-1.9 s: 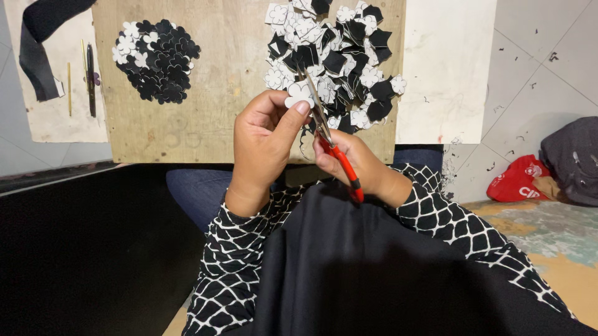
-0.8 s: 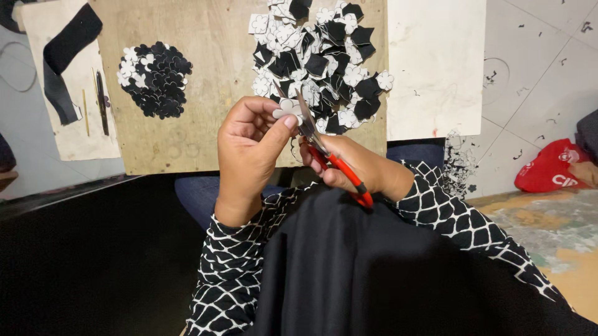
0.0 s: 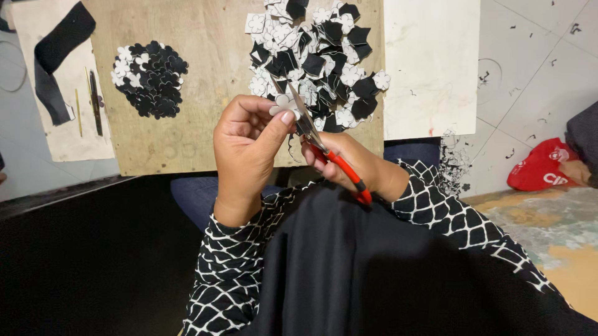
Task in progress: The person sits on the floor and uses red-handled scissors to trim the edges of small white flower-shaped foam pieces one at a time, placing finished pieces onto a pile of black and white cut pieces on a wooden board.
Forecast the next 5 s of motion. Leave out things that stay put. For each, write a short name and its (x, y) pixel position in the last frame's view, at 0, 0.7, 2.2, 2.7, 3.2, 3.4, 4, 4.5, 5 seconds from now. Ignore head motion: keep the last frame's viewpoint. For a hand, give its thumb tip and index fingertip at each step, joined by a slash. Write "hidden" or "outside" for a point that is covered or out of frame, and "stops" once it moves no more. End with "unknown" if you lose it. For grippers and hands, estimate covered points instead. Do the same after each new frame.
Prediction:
red-handled scissors: (320, 147) (302, 153) (294, 160) (271, 161) (245, 167) (244, 170) (246, 169) (250, 167) (265, 159)
white flower-shaped foam piece: (285, 107) (259, 116) (259, 126) (237, 135) (208, 147) (204, 144) (209, 148) (218, 148) (227, 139)
left hand: (287, 116)/(277, 110) (257, 123)/(246, 114) (253, 135)/(238, 118) (229, 144)/(224, 141) (204, 151)/(195, 143) (202, 150)/(193, 144) (207, 154)/(196, 146) (213, 150)/(205, 149) (223, 143)/(215, 141)
right hand: (329, 170)/(312, 162) (311, 180)/(302, 171) (299, 186)/(281, 166) (272, 198)/(265, 174) (243, 208)/(240, 173) (240, 207)/(238, 176) (244, 204)/(243, 177) (252, 203)/(250, 177) (265, 187)/(265, 173)

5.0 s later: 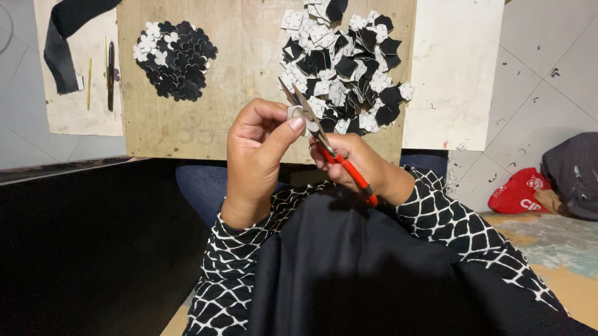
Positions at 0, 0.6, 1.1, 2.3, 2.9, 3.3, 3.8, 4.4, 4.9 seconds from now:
white flower-shaped foam piece: (302, 119) (292, 116) (285, 117) (271, 117) (274, 112) (274, 111) (270, 110) (267, 107) (273, 108)
left hand: (297, 122)/(289, 119) (285, 117)/(279, 117) (279, 114)/(276, 114) (269, 114)/(264, 110) (272, 112)/(273, 111) (273, 112)/(273, 111) (268, 110)/(269, 109) (267, 108)/(264, 105) (276, 112)/(269, 105)
right hand: (334, 170)/(315, 160) (324, 165)/(316, 164) (323, 166)/(320, 166) (319, 168)/(322, 168) stops

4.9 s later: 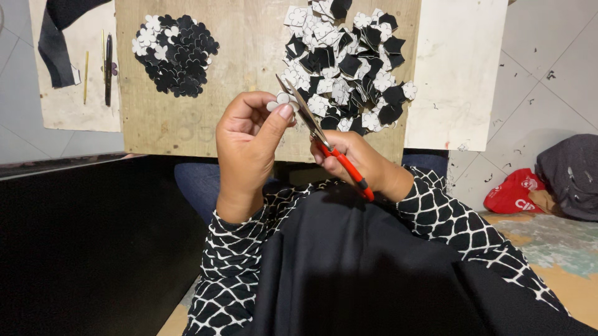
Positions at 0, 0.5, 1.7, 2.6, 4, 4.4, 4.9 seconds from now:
right hand: (328, 164)/(321, 162) (326, 164)/(321, 163) (325, 162)/(320, 161) (324, 161)/(319, 160) (318, 157)/(321, 158) stops

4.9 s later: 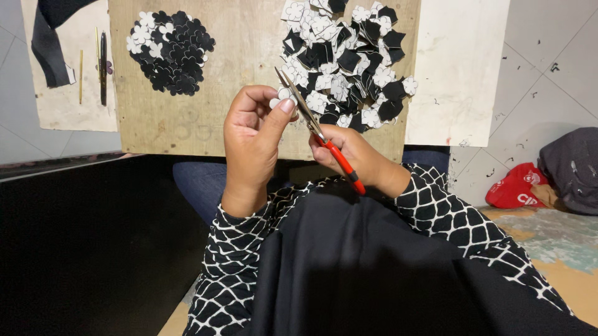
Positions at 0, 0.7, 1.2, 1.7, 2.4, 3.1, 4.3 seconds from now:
red-handled scissors: (320, 133) (320, 133) (320, 131) (320, 131) (334, 120) (330, 135) (345, 135)
white flower-shaped foam piece: (284, 100) (286, 99) (288, 99) (290, 98) (311, 88) (300, 99) (311, 103)
left hand: (288, 103)/(281, 97) (290, 103)/(282, 96) (291, 104)/(283, 95) (291, 104)/(284, 95) (301, 102)/(296, 98) (299, 105)/(298, 100) (317, 108)/(311, 102)
right hand: (314, 152)/(319, 155) (314, 149)/(318, 154) (315, 148)/(318, 151) (313, 147)/(317, 149) (328, 138)/(325, 143) (332, 158)/(312, 148) (354, 157)/(328, 149)

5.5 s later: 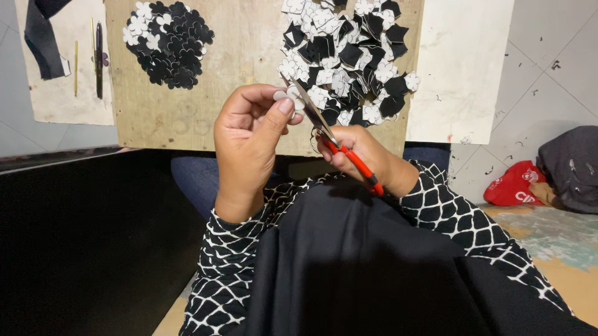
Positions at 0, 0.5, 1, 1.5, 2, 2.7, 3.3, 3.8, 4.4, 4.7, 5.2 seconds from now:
red-handled scissors: (332, 138) (327, 138) (324, 138) (342, 123) (366, 93) (358, 94) (370, 76) (368, 71) stops
white flower-shaped foam piece: (289, 98) (288, 93) (291, 98) (311, 78) (339, 55) (324, 40) (321, 46) (320, 43) (317, 44) (317, 44) (320, 40)
left hand: (285, 104)/(280, 93) (291, 106)/(288, 95) (294, 109)/(293, 106) (312, 90)/(310, 86) (341, 61)/(340, 60) (325, 45)/(324, 42) (311, 44)/(320, 39) stops
right hand: (335, 158)/(331, 160) (332, 158)/(315, 150) (333, 161)/(313, 156) (352, 144)/(328, 145) (373, 110)/(353, 117) (362, 103)/(350, 120) (370, 69)/(364, 103) (369, 62)/(359, 95) stops

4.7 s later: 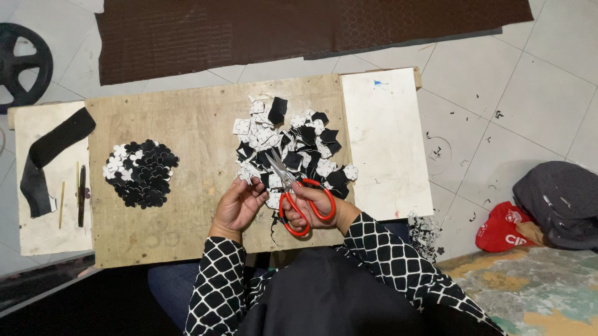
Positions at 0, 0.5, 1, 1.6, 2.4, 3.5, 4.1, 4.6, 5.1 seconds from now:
red-handled scissors: (292, 185) (293, 184) (292, 184) (293, 184) (288, 181) (289, 168) (282, 187) (278, 212) (254, 298)
white flower-shaped foam piece: (249, 173) (250, 170) (250, 171) (250, 172) (245, 164) (248, 154) (241, 170) (230, 200) (167, 232)
left hand: (244, 174)/(251, 168) (246, 173)/(251, 167) (246, 172)/(253, 166) (247, 171)/(254, 166) (242, 164)/(248, 161) (243, 154)/(250, 153) (240, 168)/(249, 160) (226, 199)/(222, 188) (161, 247)/(156, 238)
right hand: (292, 180)/(288, 207) (292, 179)/(288, 207) (292, 178)/(288, 206) (292, 178)/(287, 206) (286, 173)/(280, 203) (285, 162)/(274, 192) (278, 175)/(266, 206) (262, 222)/(260, 237) outside/(242, 309)

